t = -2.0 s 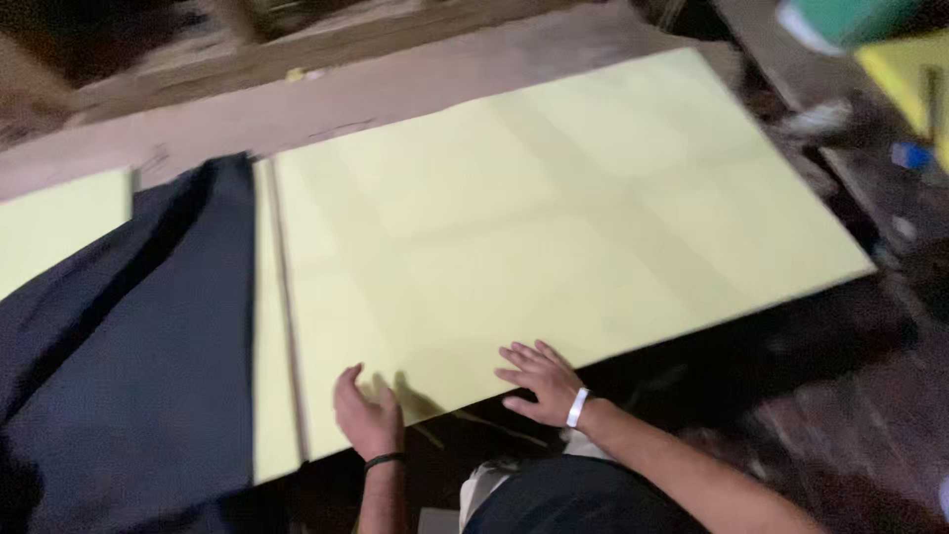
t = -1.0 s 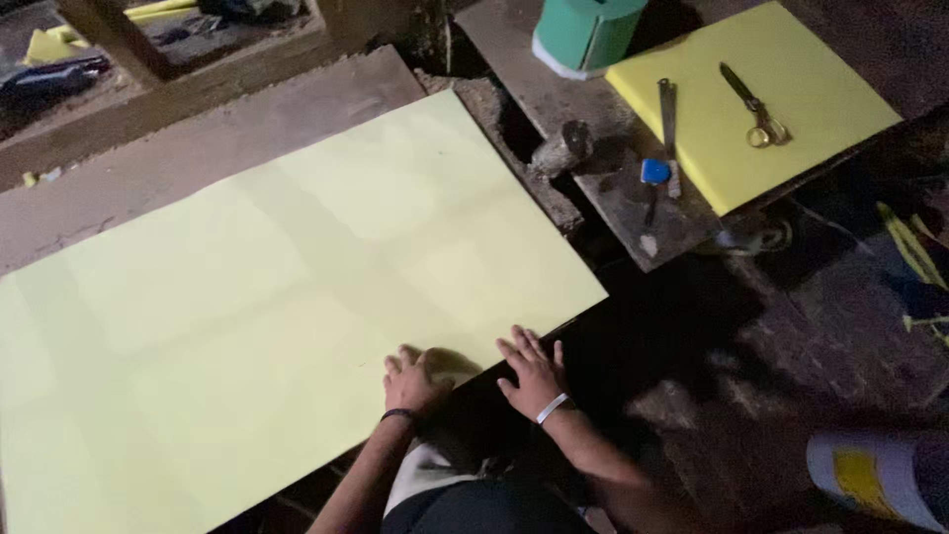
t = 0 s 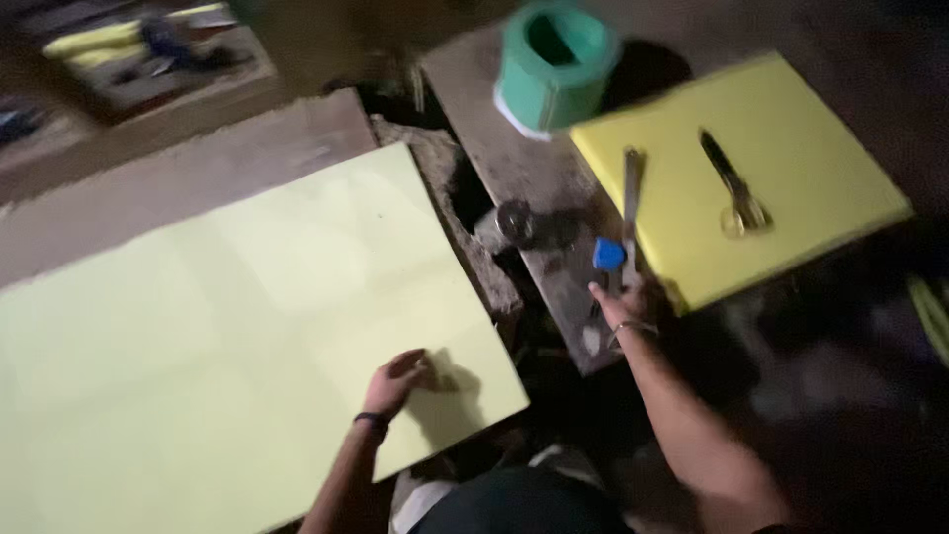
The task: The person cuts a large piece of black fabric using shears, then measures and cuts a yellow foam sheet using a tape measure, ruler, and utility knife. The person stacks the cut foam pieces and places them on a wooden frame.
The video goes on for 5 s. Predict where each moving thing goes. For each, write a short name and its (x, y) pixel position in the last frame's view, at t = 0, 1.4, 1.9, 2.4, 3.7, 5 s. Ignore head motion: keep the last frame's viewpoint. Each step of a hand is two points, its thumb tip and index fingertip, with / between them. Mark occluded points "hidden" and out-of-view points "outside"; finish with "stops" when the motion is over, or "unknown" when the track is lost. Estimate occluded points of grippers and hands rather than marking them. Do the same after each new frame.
blue tape measure: (608, 254) outside outside outside outside outside
thin steel ruler-like blade: (630, 215) outside (24, 517) (11, 466) (224, 437) (227, 438)
left hand: (418, 368)/(421, 352) outside/(232, 511) outside outside outside outside
right hand: (589, 292)/(610, 282) outside/(209, 521) (106, 533)/(128, 523) (66, 514)/(81, 520) (204, 467)/(224, 460) (205, 460)/(220, 462)

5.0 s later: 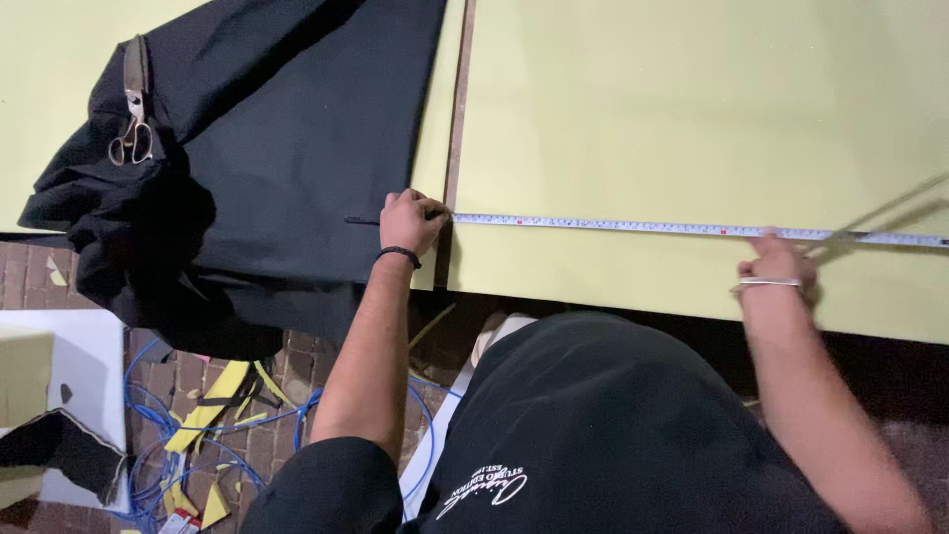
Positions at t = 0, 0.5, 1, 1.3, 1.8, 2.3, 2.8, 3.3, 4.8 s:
blue tape measure: (433, 214) (435, 217) (434, 216) (437, 214) (438, 214) (433, 218) (424, 219) (422, 215) (458, 22)
thin steel ruler-like blade: (853, 227) (817, 217) (826, 219) (827, 214) (833, 200) outside outside outside (698, 147)
left hand: (444, 217)/(441, 210) (445, 219)/(445, 213) (447, 218)/(444, 212) (449, 217)/(443, 212) (448, 217)/(445, 211) (448, 223)/(439, 219) (435, 223)/(430, 215) (430, 224)/(427, 218) (469, 28)/(467, 25)
right hand: (762, 232)/(759, 241) (726, 233)/(728, 235) (734, 232)/(742, 236) (741, 231)/(738, 238) (756, 235)/(749, 256) (929, 360)/(937, 350) outside outside (699, 171)/(699, 167)

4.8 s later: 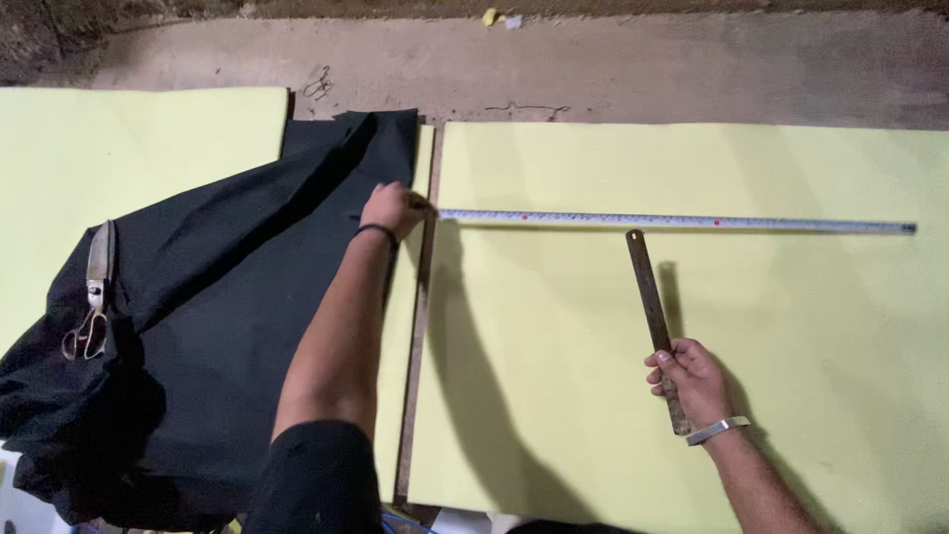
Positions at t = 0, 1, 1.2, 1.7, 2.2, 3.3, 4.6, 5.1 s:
blue tape measure: (418, 208) (426, 196) (418, 198) (415, 204) (413, 206) (489, 382) outside outside
thin steel ruler-like blade: (657, 329) (644, 328) (741, 305) (938, 299) outside (735, 331) outside (552, 506)
left hand: (429, 214)/(428, 209) (439, 200)/(429, 192) (431, 200)/(420, 198) (422, 210)/(420, 205) (421, 211)/(415, 204) (506, 378)/(499, 373) outside outside
right hand: (661, 356)/(660, 348) (649, 346)/(646, 333) (742, 340)/(744, 328) (943, 326)/outside outside (734, 355)/(731, 344) outside outside/(573, 530)

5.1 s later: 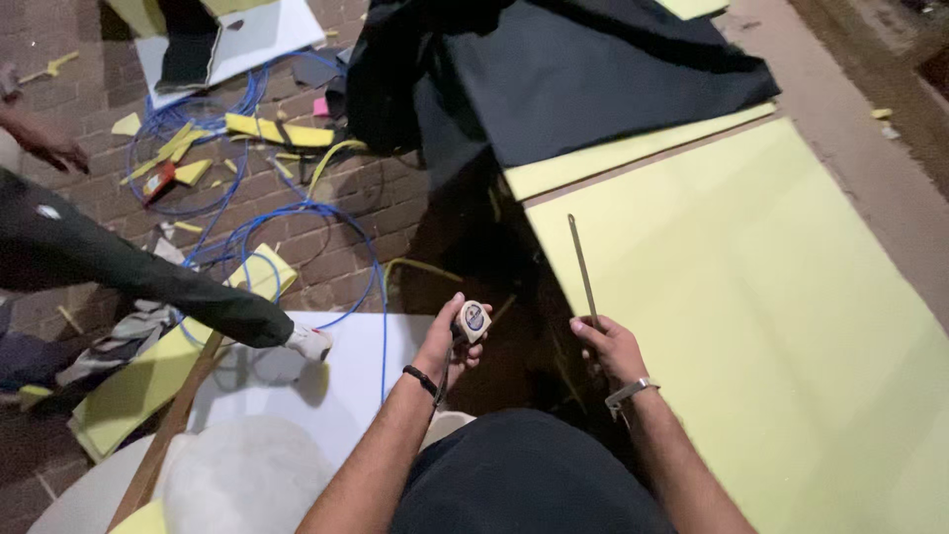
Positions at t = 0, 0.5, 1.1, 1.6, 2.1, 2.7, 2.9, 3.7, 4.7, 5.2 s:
blue tape measure: (472, 320) (485, 253) (501, 110) (541, 154) (618, 277) (698, 382) (727, 398) outside hidden hidden
thin steel ruler-like blade: (589, 297) (618, 270) (592, 177) (609, 173) (660, 258) (757, 402) (797, 429) outside (666, 375) (542, 387)
left hand: (458, 295)/(488, 311) (473, 238)/(495, 232) (490, 94)/(510, 102) (538, 138)/(552, 144) (611, 296)/(638, 270) (646, 319)/(648, 324) (657, 303)/(666, 310) (637, 338)/(650, 305) (571, 366)/(584, 349) (458, 348)/(459, 338)
right hand: (574, 324)/(573, 326) (601, 283)/(599, 289) (574, 191)/(572, 195) (582, 192)/(582, 197) (634, 273)/(627, 277) (707, 391)/(714, 392) (735, 407)/(747, 415) outside (666, 410)/(650, 409) (569, 418)/(570, 419)

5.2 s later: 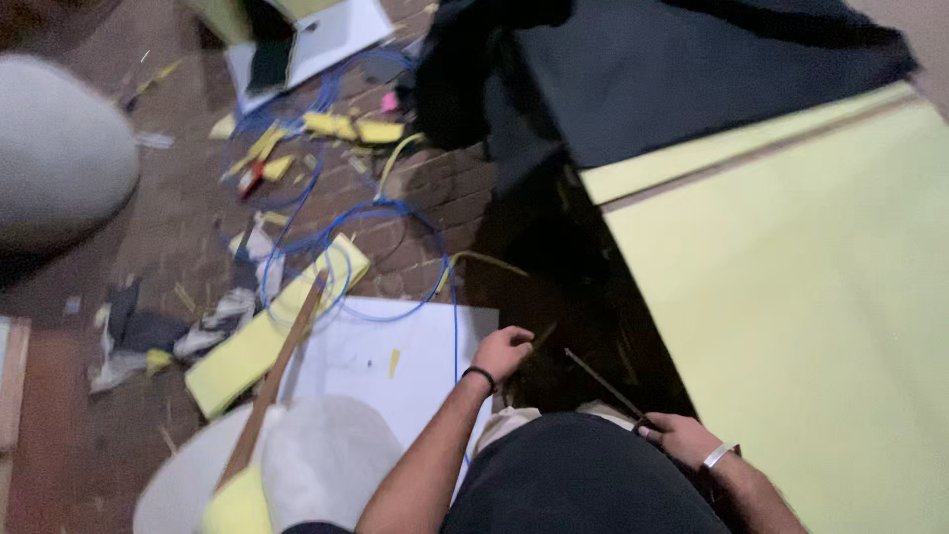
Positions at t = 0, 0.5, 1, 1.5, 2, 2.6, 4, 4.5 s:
thin steel ruler-like blade: (612, 392) (678, 271) (668, 268) (674, 268) (677, 262) (487, 311) (350, 339) (432, 296)
long wooden straightedge: (274, 378) (274, 378) (274, 378) (274, 378) (274, 378) (274, 378) (11, 429) (121, 275)
left hand: (527, 347)/(527, 337) (555, 359)/(549, 351) (555, 330)/(548, 317) (527, 274)/(522, 258) (473, 334)/(474, 325) (323, 459)/(319, 455) (48, 420)/(40, 428) (109, 240)/(117, 240)
right hand: (642, 426)/(642, 427) (673, 302)/(657, 302) (659, 282)/(652, 289) (659, 281)/(653, 288) (664, 278)/(659, 284) (519, 331)/(510, 326) (368, 358)/(367, 359) (433, 326)/(425, 327)

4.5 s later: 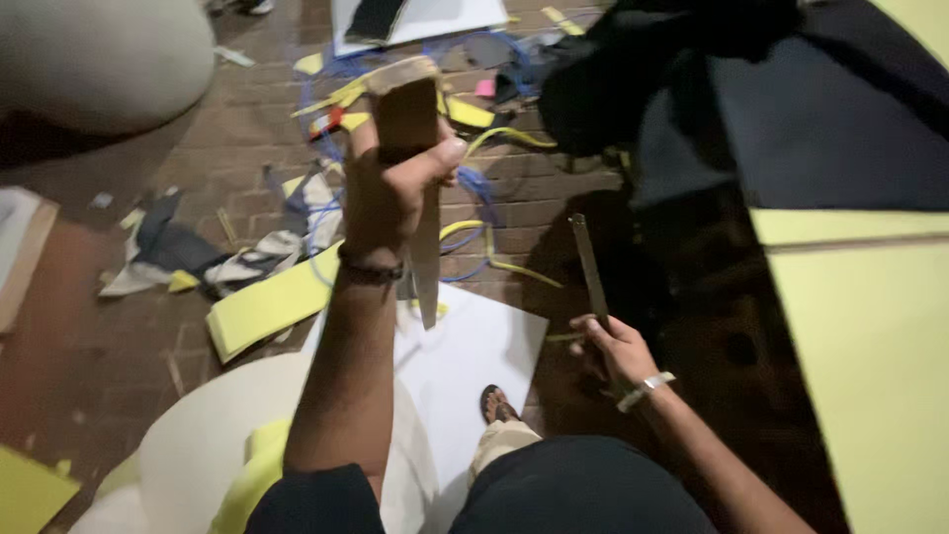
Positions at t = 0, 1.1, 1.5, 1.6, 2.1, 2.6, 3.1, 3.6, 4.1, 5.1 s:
thin steel ruler-like blade: (596, 292) (938, 436) outside outside outside outside outside outside outside outside
long wooden straightedge: (417, 185) (909, 343) (891, 422) (892, 437) (900, 514) outside outside outside outside outside
left hand: (454, 146)/(450, 149) (847, 412)/(878, 386) (819, 450)/(799, 441) (875, 458)/(848, 446) outside outside outside outside outside outside
right hand: (591, 323)/(577, 322) (880, 426)/(879, 418) outside (902, 513)/(871, 514) outside outside outside outside outside outside

